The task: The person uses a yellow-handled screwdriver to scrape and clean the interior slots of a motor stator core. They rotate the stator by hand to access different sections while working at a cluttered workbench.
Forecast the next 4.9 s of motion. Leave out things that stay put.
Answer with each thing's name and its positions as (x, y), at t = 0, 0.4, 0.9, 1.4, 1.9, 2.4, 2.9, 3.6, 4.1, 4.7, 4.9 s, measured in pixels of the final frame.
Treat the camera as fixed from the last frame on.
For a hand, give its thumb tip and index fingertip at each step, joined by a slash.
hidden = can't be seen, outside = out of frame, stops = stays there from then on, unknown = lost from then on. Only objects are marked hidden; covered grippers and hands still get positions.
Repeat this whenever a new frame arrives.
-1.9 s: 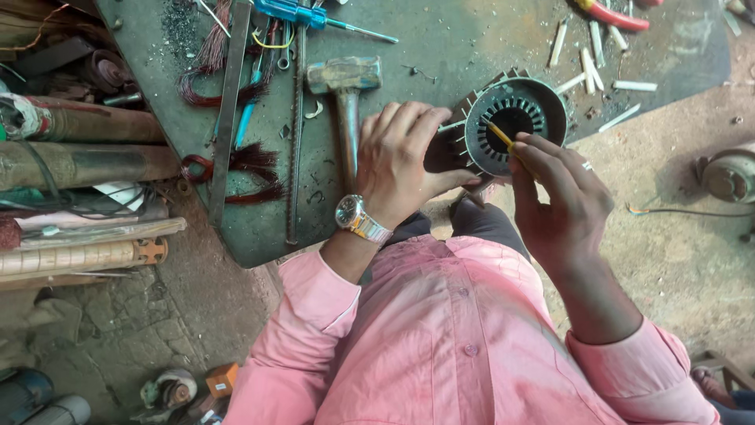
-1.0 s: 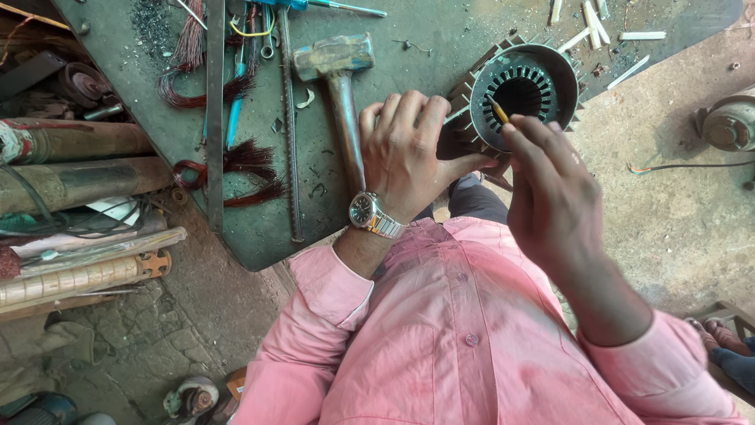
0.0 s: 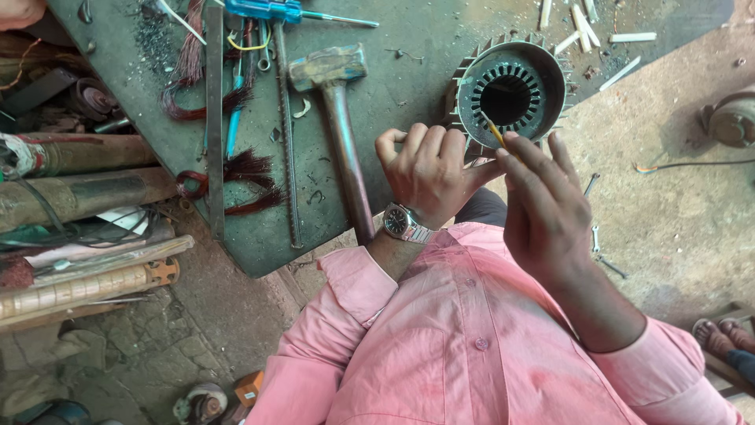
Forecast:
finned metal motor stator: (506, 99) (513, 101) (512, 100) (520, 96) (518, 98) (523, 99) (525, 104) (492, 81) (492, 87) (501, 83) (502, 84)
yellow-handled screwdriver: (499, 138) (509, 140) (504, 156) (528, 146) (517, 140) (515, 157) (528, 152) (535, 119) (533, 124) (553, 124) (546, 125)
left hand: (514, 154)/(456, 155) (493, 163)/(442, 166) (495, 161)/(445, 166) (502, 160)/(455, 167) (515, 174)/(471, 172) (447, 183)/(548, 52) (474, 157)/(554, 26) (513, 158)/(437, 37) (499, 23)/(480, 20) (495, 16)/(483, 30) (495, 16)/(484, 27)
right hand: (510, 174)/(500, 152) (524, 173)/(506, 151) (525, 189)/(495, 169) (531, 174)/(525, 160) (534, 172)/(523, 154) (515, 188)/(511, 151) (532, 178)/(538, 152) (558, 134)/(539, 120) (571, 146)/(539, 127) (569, 144)/(568, 120) (560, 143)/(562, 126)

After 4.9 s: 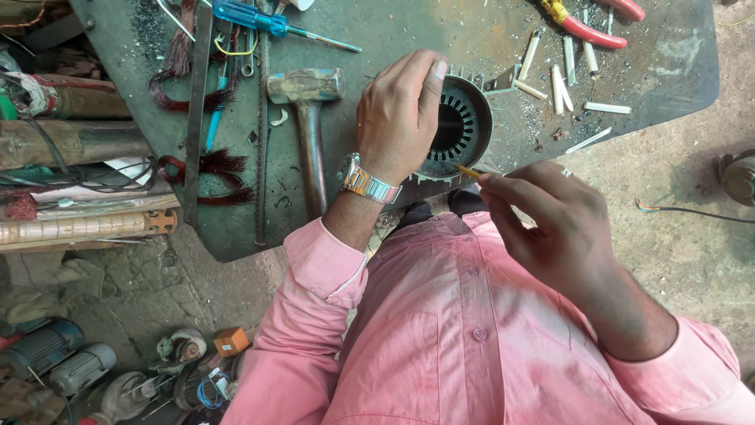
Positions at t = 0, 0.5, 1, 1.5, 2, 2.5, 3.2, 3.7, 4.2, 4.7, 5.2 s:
finned metal motor stator: (444, 128) (445, 130) (444, 126) (447, 127) (446, 129) (447, 128) (448, 127) (450, 131) (440, 129) (426, 138) (434, 134)
yellow-handled screwdriver: (477, 176) (466, 174) (470, 176) (476, 173) (482, 180) (483, 179) (476, 183) (466, 181) (480, 191) (466, 210) (467, 181)
left hand: (440, 61)/(437, 67) (439, 62)/(439, 67) (438, 62)/(437, 69) (441, 61)/(437, 68) (440, 60)/(436, 68) (453, 70)/(449, 60) (450, 68)/(446, 65) (452, 71)/(454, 60) (416, 75)/(417, 73) (382, 110)/(380, 96) (408, 85)/(419, 75)
right hand: (490, 194)/(488, 181) (481, 197)/(478, 182) (481, 194)/(480, 186) (486, 194)/(488, 177) (486, 192)/(487, 185) (490, 196)/(492, 184) (483, 201)/(486, 187) (471, 208)/(473, 196) (486, 206)/(489, 188) (458, 209)/(456, 194) (473, 208)/(466, 192)

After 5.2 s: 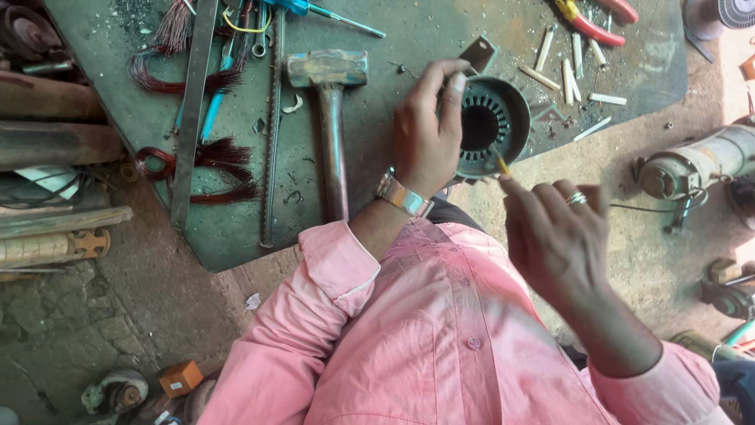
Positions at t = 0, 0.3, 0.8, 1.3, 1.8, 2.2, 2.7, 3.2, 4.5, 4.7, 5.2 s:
finned metal motor stator: (480, 126) (479, 127) (473, 129) (477, 126) (477, 126) (476, 126) (477, 127) (470, 129) (482, 144) (487, 143) (553, 109)
yellow-handled screwdriver: (506, 174) (538, 203) (533, 202) (550, 185) (499, 171) (511, 171) (586, 157) (558, 138) (619, 126) (634, 118) (667, 141)
left hand: (456, 77)/(462, 70) (455, 76)/(461, 69) (453, 78)/(459, 71) (453, 76)/(458, 67) (453, 75)/(462, 67) (444, 73)/(461, 66) (469, 80)/(462, 67) (464, 80)/(462, 64) (506, 190)/(415, 117) (509, 188)/(436, 117) (564, 166)/(512, 57)
right hand: (511, 200)/(506, 184) (524, 197)/(520, 183) (523, 198)/(517, 189) (536, 181)/(531, 168) (496, 179)/(492, 159) (507, 174)/(502, 157) (566, 157)/(567, 143) (535, 140)/(539, 127) (606, 142)/(596, 129) (622, 143)/(614, 129) (657, 165)/(650, 151)

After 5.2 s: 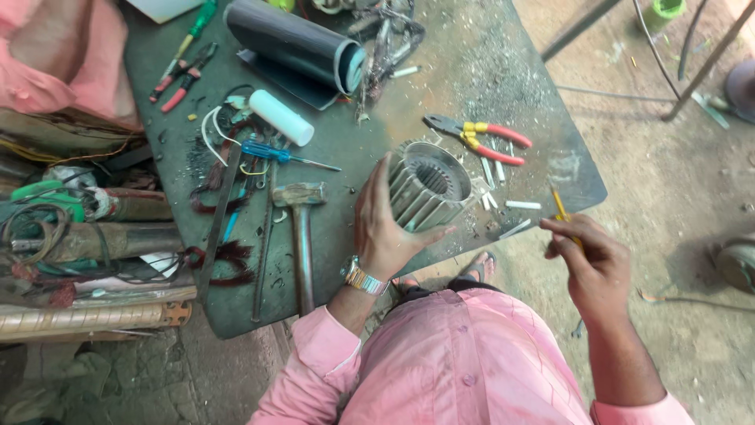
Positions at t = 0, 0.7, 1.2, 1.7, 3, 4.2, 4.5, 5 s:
finned metal motor stator: (427, 189) (415, 222) (398, 216) (380, 199) stops
yellow-handled screwdriver: (563, 216) (657, 224) (623, 213) (524, 199) (431, 209) (432, 215) (428, 208) (425, 218)
left hand: (451, 234)/(383, 154) (403, 265)/(429, 193) (369, 171)/(369, 141) (363, 176)/(366, 158) (361, 194)/(362, 164) (373, 205)/(380, 195) (367, 199)/(377, 180) (357, 192)/(371, 170)
right hand: (559, 238)/(548, 225) (649, 252)/(640, 236) (622, 233)/(621, 206) (518, 207)/(516, 187) (420, 205)/(424, 203) (423, 210)/(424, 203) (419, 208)/(423, 200) (415, 213)/(418, 212)

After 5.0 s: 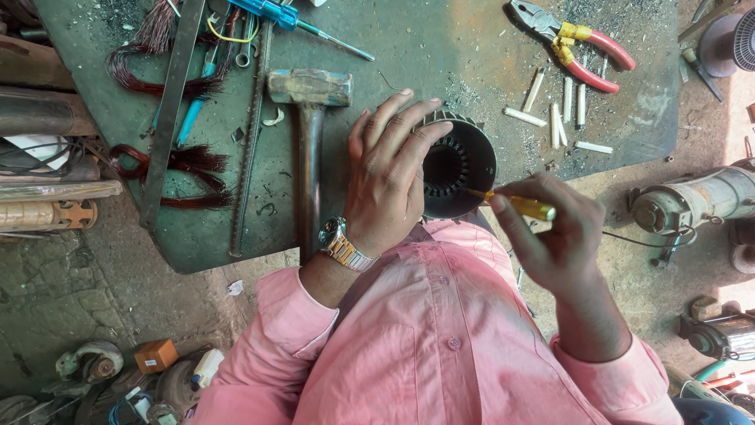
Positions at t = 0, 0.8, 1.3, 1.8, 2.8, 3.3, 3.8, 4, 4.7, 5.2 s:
finned metal motor stator: (447, 165) (447, 167) (444, 165) (447, 165) (463, 173) (459, 173) (461, 172) (459, 173) (458, 168) (452, 165)
yellow-handled screwdriver: (514, 204) (499, 210) (499, 226) (514, 211) (530, 213) (530, 210) (535, 203) (525, 209) (542, 199) (530, 200)
left hand: (418, 153)/(446, 126) (419, 153)/(445, 133) (415, 155)/(444, 132) (416, 155)/(443, 137) (424, 161)/(456, 140) (424, 159)/(455, 139) (423, 157)/(452, 142) (422, 158)/(452, 141) stops
right hand: (498, 195)/(503, 194) (483, 201)/(489, 200) (489, 213)/(496, 207) (497, 204)/(499, 198) (505, 189)/(502, 202) (507, 182)/(500, 195) (496, 182)/(497, 197) (494, 189)/(496, 202) (508, 173)/(495, 193) (502, 173)/(492, 192)

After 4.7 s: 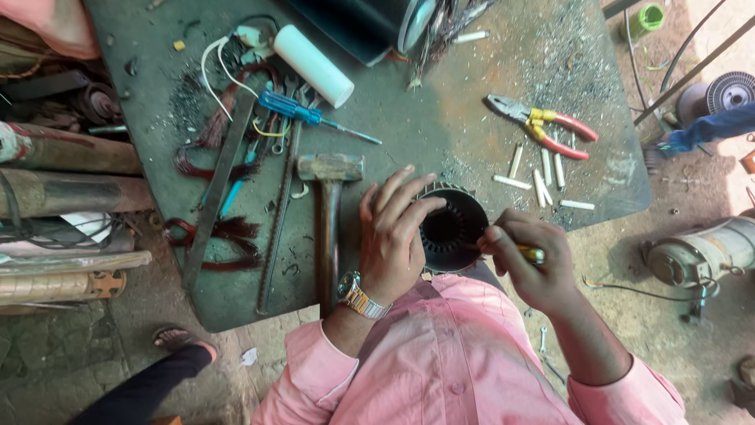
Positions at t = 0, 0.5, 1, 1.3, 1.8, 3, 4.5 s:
finned metal motor stator: (448, 228) (443, 225) (440, 221) (437, 219) (434, 218) (440, 217) (442, 222)
yellow-handled screwdriver: (524, 251) (513, 253) (505, 257) (464, 258) (529, 275) (486, 276) (464, 237)
left hand: (417, 219)/(439, 204) (414, 222)/(436, 204) (412, 219)/(433, 201) (410, 218)/(433, 199) (410, 215)/(432, 198) (407, 206)/(417, 174) (409, 210)/(418, 179)
right hand: (491, 230)/(483, 248) (486, 231)/(480, 248) (482, 239)/(488, 261) (458, 285)/(465, 278) (503, 250)/(500, 263) (471, 274)/(477, 262) (459, 231)/(464, 220)

